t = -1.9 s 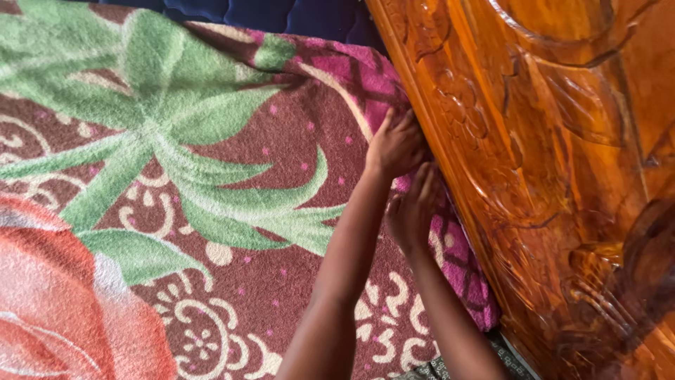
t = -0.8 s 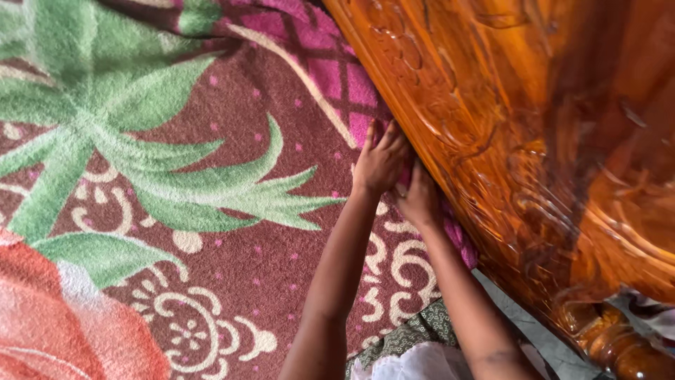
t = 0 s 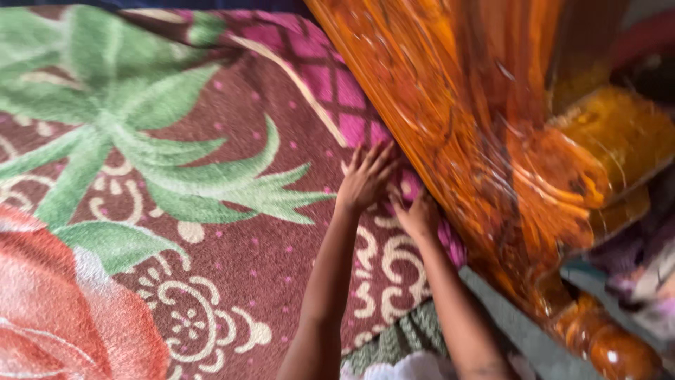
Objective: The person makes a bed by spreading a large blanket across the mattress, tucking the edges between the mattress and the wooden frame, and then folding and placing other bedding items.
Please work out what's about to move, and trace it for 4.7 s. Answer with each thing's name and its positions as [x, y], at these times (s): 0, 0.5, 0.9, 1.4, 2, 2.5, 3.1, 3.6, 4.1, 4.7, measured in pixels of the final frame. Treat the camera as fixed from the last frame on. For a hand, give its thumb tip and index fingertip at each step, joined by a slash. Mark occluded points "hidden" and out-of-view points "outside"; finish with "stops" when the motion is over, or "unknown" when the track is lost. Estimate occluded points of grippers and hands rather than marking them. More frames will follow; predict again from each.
maroon rose-print blanket: [190, 201] [84, 231] [88, 248] [79, 227] [50, 243] outside stops
left hand: [396, 188]/[401, 157] [265, 146]/[216, 126] [217, 108]/[174, 94] [196, 105]/[156, 103] [271, 123]/[246, 99] [321, 283]/[306, 266] outside outside outside outside
right hand: [388, 198]/[421, 185] [281, 82]/[274, 54] [210, 37]/[209, 25] [193, 74]/[206, 73] [250, 9]/outside [310, 251]/[298, 220] outside outside outside outside

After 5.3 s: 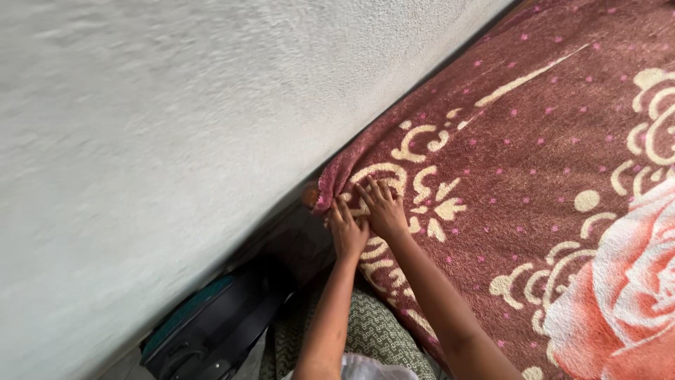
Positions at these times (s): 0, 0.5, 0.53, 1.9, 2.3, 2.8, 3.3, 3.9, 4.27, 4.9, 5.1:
maroon rose-print blanket: [538, 185] [519, 207] [520, 210] [462, 208] [467, 195] [484, 196] [479, 211] [497, 278] [498, 300] [487, 305] [500, 298]
left hand: [363, 215]/[337, 195] [370, 214]/[344, 184] [370, 214]/[344, 185] [329, 206]/[346, 199] [339, 195]/[356, 190] [333, 215]/[343, 212] [345, 237]/[357, 230] [356, 271]/[370, 271] [395, 300]/[411, 302] [389, 289]/[395, 290] [387, 289]/[399, 289]
right hand: [364, 214]/[357, 182] [374, 211]/[355, 180] [374, 211]/[355, 180] [322, 203]/[319, 200] [332, 185]/[346, 167] [336, 173]/[347, 158] [338, 177]/[346, 182] [451, 284]/[457, 275] outside outside/[475, 363] outside/[461, 371]

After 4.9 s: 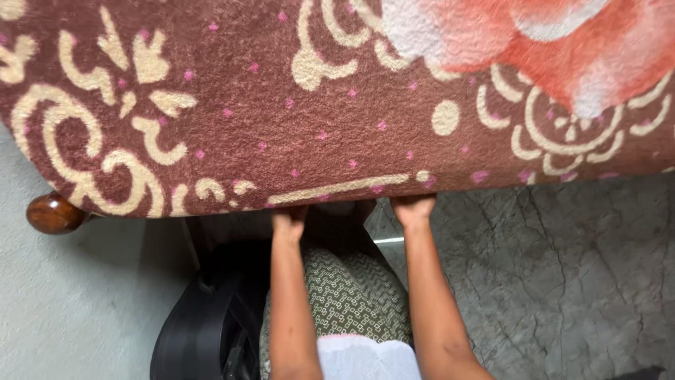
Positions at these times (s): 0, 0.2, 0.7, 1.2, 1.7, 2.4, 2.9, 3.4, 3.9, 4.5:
maroon rose-print blanket: [353, 100] [349, 80] [355, 64] [297, 2] outside outside outside outside outside outside
left hand: [273, 190]/[286, 181] [256, 199]/[271, 184] [212, 217]/[182, 228] [126, 147]/[52, 138] [102, 143]/[24, 122] [66, 55]/[45, 64] [23, 50]/outside [35, 52]/outside outside outside
right hand: [433, 174]/[409, 160] [429, 189]/[409, 179] [424, 172]/[402, 157] [213, 143]/[249, 65] [156, 139]/[178, 31] [173, 125]/[178, 16] [145, 134]/[169, 23] [123, 95]/outside outside outside

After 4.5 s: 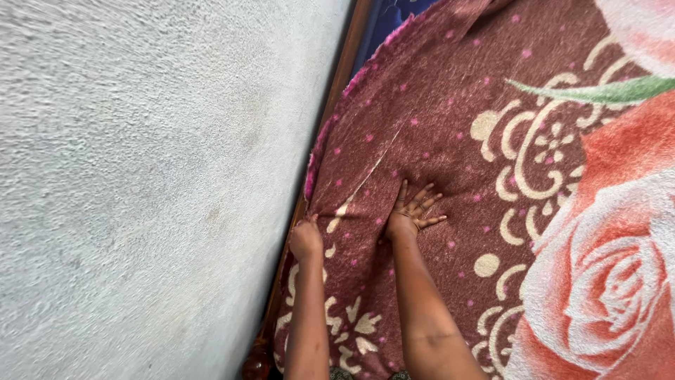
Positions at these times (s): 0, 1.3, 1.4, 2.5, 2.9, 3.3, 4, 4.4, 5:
maroon rose-print blanket: [501, 201] [490, 210] [490, 211] [489, 211] [486, 201] [491, 204] [476, 212] [467, 220] [460, 234]
left hand: [311, 219]/[312, 231] [353, 158]/[323, 139] [358, 162]/[322, 146] [352, 182]/[315, 170] [349, 188]/[318, 171] [345, 175]/[319, 172] [322, 234]/[298, 232] [315, 259]/[293, 252] [313, 266]/[292, 263]
right hand: [380, 233]/[410, 178] [379, 227]/[407, 177] [379, 222]/[402, 184] [384, 235]/[404, 193] [374, 227]/[409, 178] [374, 223]/[407, 181] [373, 234]/[409, 177] [375, 233]/[413, 179] [375, 236]/[414, 181]

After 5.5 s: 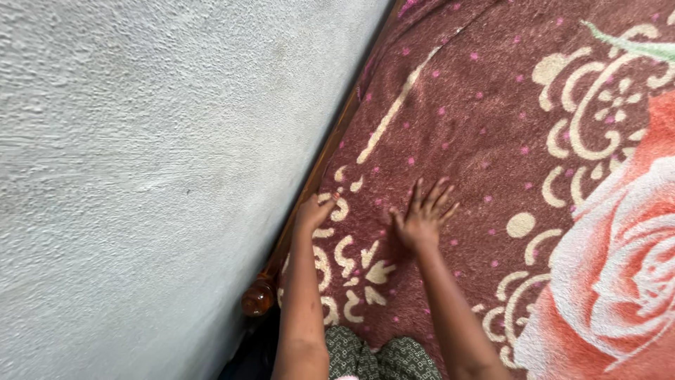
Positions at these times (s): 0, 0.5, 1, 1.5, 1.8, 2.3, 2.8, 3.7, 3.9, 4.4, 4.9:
maroon rose-print blanket: [506, 190] [520, 187] outside stops
left hand: [340, 195]/[314, 195] [355, 183]/[326, 160] [366, 187]/[334, 157] [385, 328]/[369, 290] outside outside outside outside outside outside outside
right hand: [390, 204]/[422, 177] [376, 222]/[417, 185] [381, 224]/[419, 184] [407, 337]/[439, 303] outside outside outside outside outside outside outside

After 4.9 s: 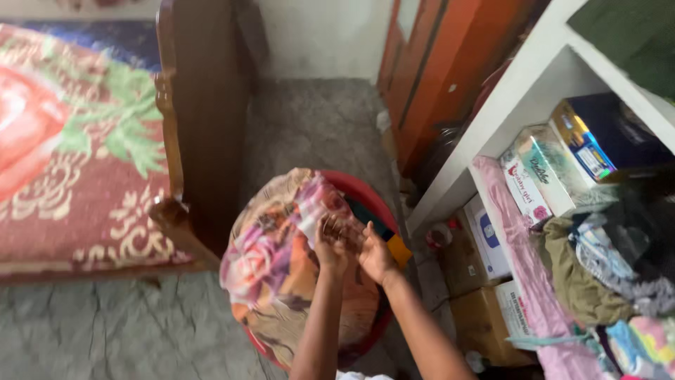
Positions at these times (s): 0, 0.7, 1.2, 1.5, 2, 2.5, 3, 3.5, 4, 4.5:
maroon rose-print blanket: [74, 153] [74, 153] [74, 153] [74, 153] [74, 153] [74, 153] [74, 153] [74, 153] [74, 153] [121, 108]
left hand: [319, 224]/[327, 218] [365, 160]/[366, 152] [338, 111]/[334, 105] [307, 106]/[299, 102] [279, 57]/[275, 54] outside outside [145, 1]/[140, 3] [173, 61]/[175, 66] [181, 84]/[180, 87]
right hand: [373, 225]/[352, 221] [403, 141]/[384, 144] [355, 91]/[337, 97] [307, 86]/[295, 92] [275, 37]/[266, 45] outside outside outside [169, 39]/[171, 49] [172, 56]/[175, 64]

